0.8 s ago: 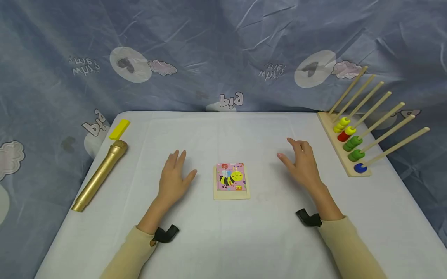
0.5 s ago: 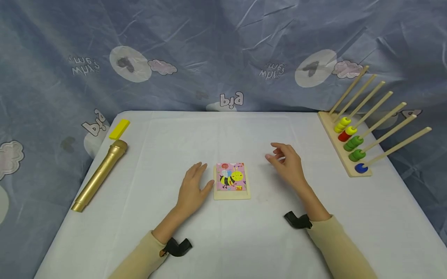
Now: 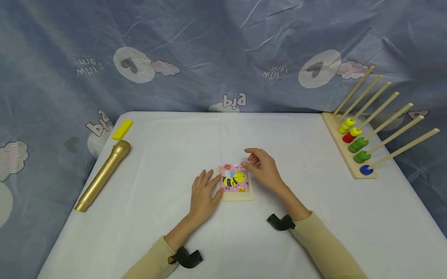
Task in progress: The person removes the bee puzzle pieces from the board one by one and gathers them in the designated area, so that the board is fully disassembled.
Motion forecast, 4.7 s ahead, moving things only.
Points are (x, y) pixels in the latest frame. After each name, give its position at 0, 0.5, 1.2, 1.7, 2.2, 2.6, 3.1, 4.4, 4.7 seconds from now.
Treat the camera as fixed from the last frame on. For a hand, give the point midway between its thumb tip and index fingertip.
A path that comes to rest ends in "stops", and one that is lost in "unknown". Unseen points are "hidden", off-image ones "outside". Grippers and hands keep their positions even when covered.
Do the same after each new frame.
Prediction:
pink corner puzzle piece with red lollipop: (224, 168) (224, 168) (224, 168) (224, 168) (224, 168) (224, 169) (226, 164) (267, 157) (266, 158)
right hand: (249, 158) (236, 162) (231, 166) (229, 169) (230, 169) (230, 168) (234, 161) (275, 154) (274, 155)

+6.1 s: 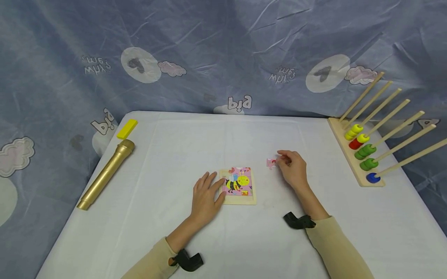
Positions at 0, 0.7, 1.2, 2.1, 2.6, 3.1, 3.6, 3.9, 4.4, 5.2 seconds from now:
pink edge puzzle piece with blue wing tip: (236, 171) (236, 171) (236, 171) (236, 171) (236, 171) (236, 171) (236, 170) (236, 171) (236, 171) (275, 158)
right hand: (284, 156) (253, 163) (244, 167) (243, 170) (243, 172) (243, 172) (243, 172) (244, 171) (245, 170) (283, 155)

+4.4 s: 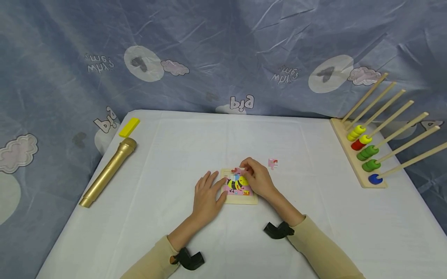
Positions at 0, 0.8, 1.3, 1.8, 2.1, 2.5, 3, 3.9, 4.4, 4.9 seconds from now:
pink edge puzzle piece with blue wing tip: (238, 170) (277, 158) (286, 162) stops
right hand: (247, 170) (285, 155) (296, 159) (294, 161) (294, 161) (293, 161) (296, 159) (263, 161) (258, 167) (255, 170)

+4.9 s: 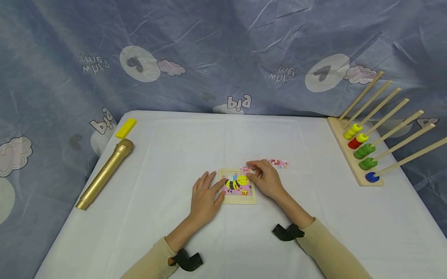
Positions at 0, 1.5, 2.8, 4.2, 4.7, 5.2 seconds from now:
pink corner puzzle piece with yellow tab: (245, 170) (245, 170) (297, 160) (294, 164) stops
right hand: (252, 170) (253, 170) (306, 158) (303, 163) (304, 162) (306, 156)

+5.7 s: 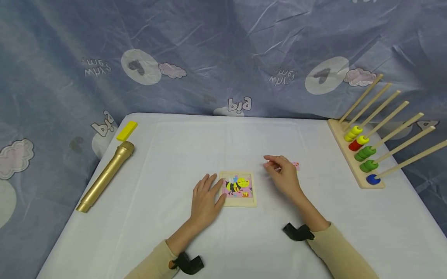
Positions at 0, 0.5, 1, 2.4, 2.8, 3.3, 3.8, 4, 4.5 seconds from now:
pink puzzle piece with striped bee tail: (228, 184) (228, 184) (228, 184) (227, 183) (228, 183) (228, 184) (228, 184) (228, 181) (238, 177)
right hand: (270, 161) (242, 169) (236, 175) (234, 182) (234, 182) (235, 181) (235, 181) (235, 178) (246, 173)

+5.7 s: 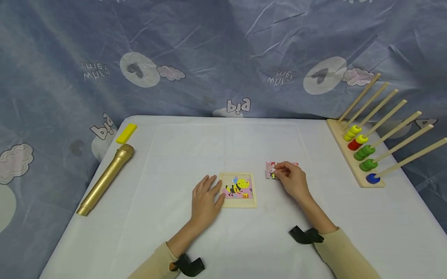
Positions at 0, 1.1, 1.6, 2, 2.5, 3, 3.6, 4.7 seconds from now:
right hand: (280, 170) (280, 172) (279, 174) (280, 174) (281, 171) (263, 172) (242, 177) (242, 184)

